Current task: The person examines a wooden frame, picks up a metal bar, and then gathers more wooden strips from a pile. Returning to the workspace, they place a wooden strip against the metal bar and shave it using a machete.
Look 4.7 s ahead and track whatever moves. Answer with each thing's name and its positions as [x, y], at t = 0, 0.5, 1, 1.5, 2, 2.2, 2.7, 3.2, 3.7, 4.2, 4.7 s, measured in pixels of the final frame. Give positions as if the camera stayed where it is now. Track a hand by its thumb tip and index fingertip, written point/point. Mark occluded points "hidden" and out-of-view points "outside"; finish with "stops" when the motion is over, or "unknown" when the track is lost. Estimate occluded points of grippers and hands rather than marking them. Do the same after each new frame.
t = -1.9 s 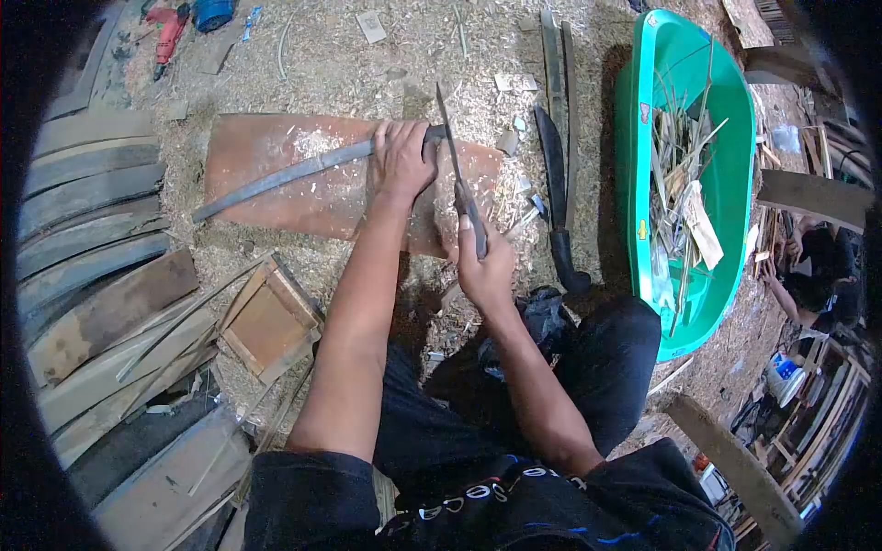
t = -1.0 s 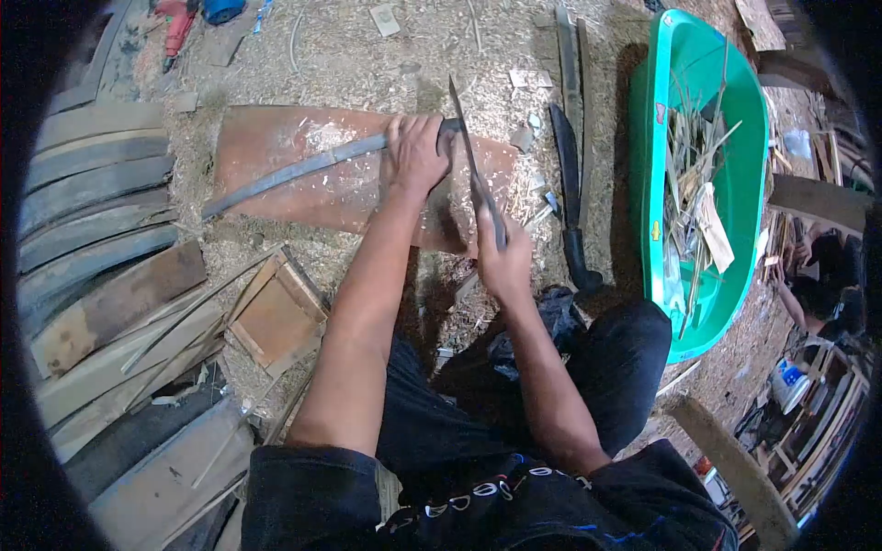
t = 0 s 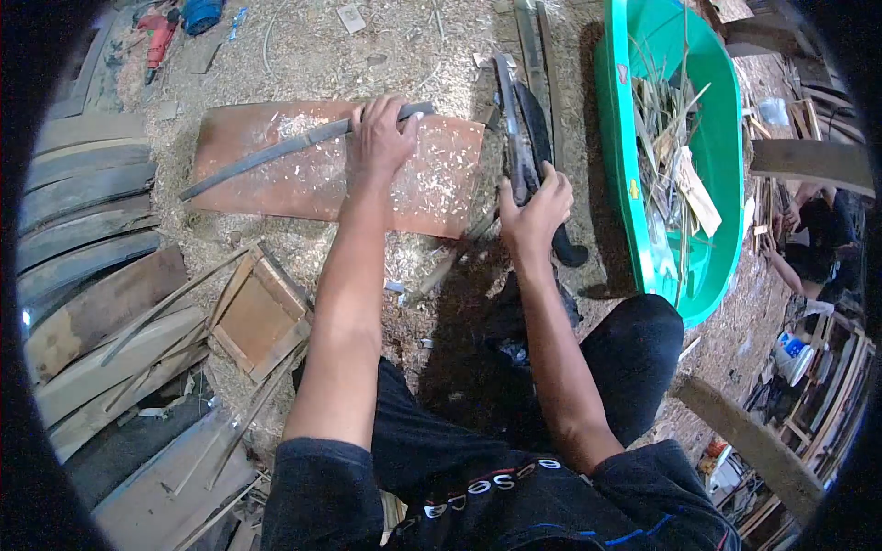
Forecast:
long grey wooden strip: [306, 139] [302, 168] [274, 206] [271, 190] stops
black-handled machete: [544, 158] [544, 158] [545, 173] [425, 163] [433, 148] [422, 166] [438, 157] [427, 174] [438, 158] [429, 174] [433, 164]
left hand: [419, 115]/[404, 102] [415, 159]/[406, 147] [377, 175]/[373, 164] [374, 138]/[371, 132] stops
right hand: [518, 180]/[534, 171] [451, 263]/[476, 265] [540, 226]/[554, 234] [435, 230]/[454, 219] [437, 231]/[453, 221] [437, 238]/[453, 226] [441, 241]/[455, 228] [440, 245]/[450, 227] [449, 234]/[456, 223] [447, 240]/[456, 226] [450, 241]/[461, 229]

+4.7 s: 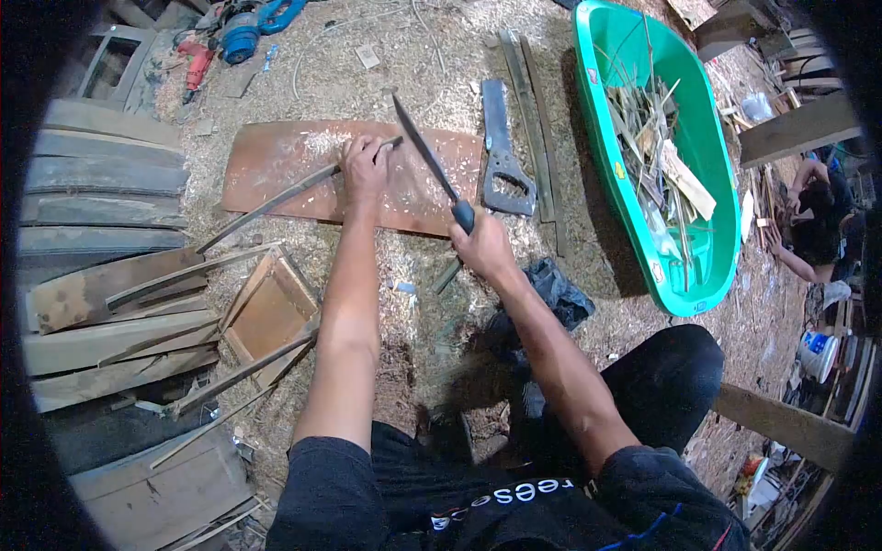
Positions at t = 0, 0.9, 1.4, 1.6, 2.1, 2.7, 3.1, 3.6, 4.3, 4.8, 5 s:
long grey wooden strip: [302, 185] [299, 187] [300, 187] [299, 187] [285, 166] [140, 135] [73, 338] [356, 272] [358, 291] [365, 287] [365, 285]
black-handled machete: [440, 174] [439, 188] [448, 172] [439, 185] [471, 201] [471, 201] [471, 201] [471, 201] [463, 149] [434, 183] [435, 185]
left hand: [388, 147]/[384, 140] [388, 146]/[384, 141] [387, 147]/[383, 141] [384, 146]/[379, 140] [378, 63]/[373, 54] [135, 12]/outside unknown
right hand: [455, 226]/[465, 220] [456, 237]/[463, 222] [455, 233]/[468, 221] [455, 240]/[467, 230] [467, 112]/[472, 108] unknown

